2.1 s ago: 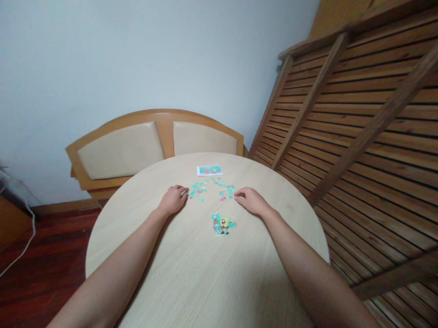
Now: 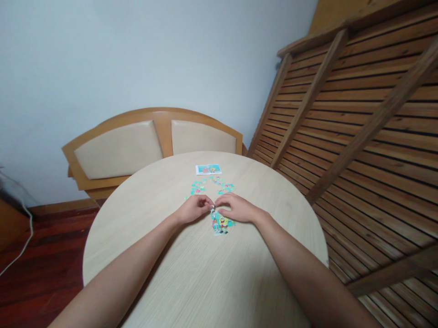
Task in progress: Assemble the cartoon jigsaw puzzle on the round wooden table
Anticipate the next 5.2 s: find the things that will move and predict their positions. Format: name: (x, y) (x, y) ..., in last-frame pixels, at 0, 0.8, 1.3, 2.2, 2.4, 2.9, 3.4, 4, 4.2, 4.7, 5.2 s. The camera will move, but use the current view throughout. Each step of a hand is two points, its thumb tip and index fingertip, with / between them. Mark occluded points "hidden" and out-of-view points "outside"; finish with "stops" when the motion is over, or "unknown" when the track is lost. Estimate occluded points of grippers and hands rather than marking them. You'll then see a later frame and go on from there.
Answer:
left hand: (214, 207)/(213, 209) (214, 209)/(214, 210) (211, 208)/(213, 210) (209, 209)/(209, 213) (209, 209)/(208, 213) (210, 210)/(209, 212) (205, 202)/(205, 204) (199, 199)/(201, 196) (199, 200)/(201, 199) (199, 207)/(202, 205) (199, 207)/(205, 205)

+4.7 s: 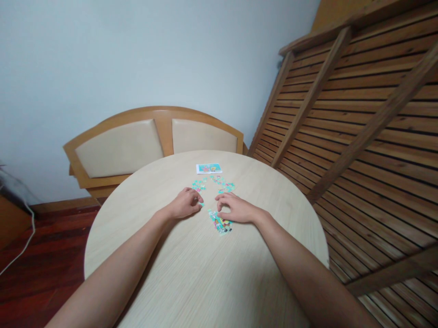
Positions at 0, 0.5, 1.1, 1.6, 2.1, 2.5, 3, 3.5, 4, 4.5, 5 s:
small turquoise puzzle piece: (201, 205) (203, 204) (212, 207) (215, 207) (214, 209) stops
left hand: (200, 206)/(202, 204) (200, 206)/(205, 204) (212, 204)/(213, 207) (215, 206)/(213, 206) (211, 216)/(213, 207) (212, 216)/(213, 207) (212, 217)/(213, 209) (212, 217)/(212, 210) (213, 216)/(215, 210) (191, 195)/(192, 193) (187, 195)/(188, 194)
right hand: (218, 217)/(219, 213) (218, 217)/(216, 213) (219, 216)/(218, 213) (218, 205)/(213, 201) (218, 207)/(213, 207) (218, 207)/(213, 207) (216, 208)/(213, 209) (215, 209)/(214, 209) (234, 197)/(228, 192) (237, 195)/(233, 194) (236, 195)/(232, 194)

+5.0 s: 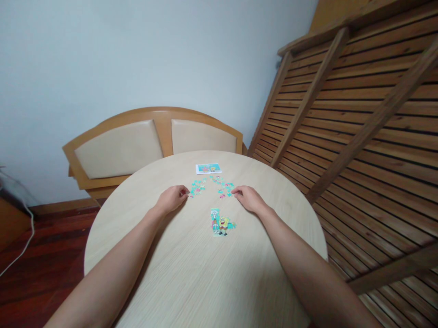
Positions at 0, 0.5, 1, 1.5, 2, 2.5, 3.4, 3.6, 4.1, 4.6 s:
small green puzzle piece: (229, 194) (229, 194) (229, 194) (228, 199) (225, 200) (225, 200) (216, 203) (214, 205) (212, 207) (210, 207)
left hand: (187, 195)/(188, 194) (185, 196)/(189, 196) (189, 196)/(192, 196) (194, 196)/(195, 196) (201, 201)/(204, 201) (201, 202)/(204, 202) (213, 202)/(215, 203) (213, 202)/(215, 203) (210, 205)/(211, 207) (209, 205)/(213, 206)
right hand: (236, 195)/(231, 194) (235, 192)/(232, 187) (234, 195)/(233, 196) (238, 199)/(228, 199) (231, 204)/(227, 200) (231, 204)/(231, 198) (216, 202)/(217, 201) (213, 205)/(214, 204) (216, 214)/(214, 208) (217, 214)/(213, 208)

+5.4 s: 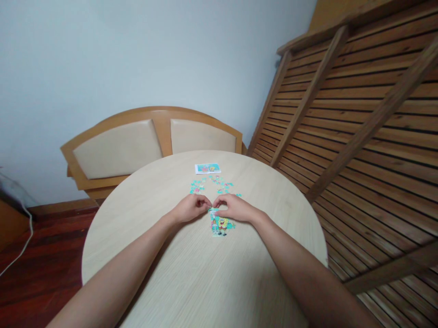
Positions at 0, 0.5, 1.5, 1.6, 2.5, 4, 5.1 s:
left hand: (209, 207)/(211, 209) (209, 208)/(210, 210) (209, 208)/(210, 210) (209, 208)/(210, 210) (210, 209)/(211, 210) (187, 195)/(189, 194) (188, 198)/(190, 196)
right hand: (216, 214)/(213, 210) (216, 214)/(213, 210) (216, 214)/(213, 210) (216, 214)/(213, 210) (216, 214)/(213, 209) (228, 202)/(224, 202) (231, 201)/(226, 200)

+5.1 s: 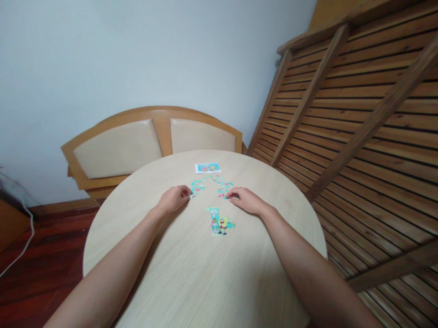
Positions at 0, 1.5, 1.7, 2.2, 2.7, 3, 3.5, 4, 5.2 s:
small turquoise and white puzzle piece: (192, 196) (194, 196) (195, 196) (194, 199) (196, 200) (201, 202) (207, 206) (209, 208) (210, 210)
left hand: (188, 197)/(190, 195) (195, 198)/(193, 196) (195, 198)/(194, 195) (195, 202)/(195, 198) (196, 203)/(197, 199) (199, 205)/(202, 203) (207, 208)/(206, 208) (210, 205)/(212, 205) (208, 208)/(212, 208)
right hand: (230, 200)/(226, 200) (230, 201)/(226, 200) (229, 202)/(225, 200) (218, 214)/(217, 209) (215, 219)/(213, 208) stops

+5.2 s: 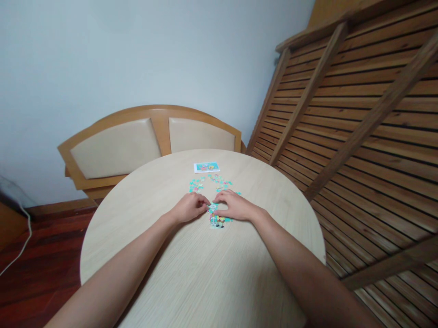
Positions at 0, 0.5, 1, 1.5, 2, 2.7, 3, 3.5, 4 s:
small turquoise puzzle piece: hidden hidden hidden hidden hidden hidden (216, 175) (215, 174) (233, 178)
right hand: (213, 215)/(212, 206) (214, 214)/(212, 205) (208, 212)/(209, 207) (206, 211)/(209, 208) (207, 211)/(208, 209) (209, 210)/(209, 208) (218, 193)/(214, 186) (210, 182)/(214, 171) (235, 181)/(233, 175)

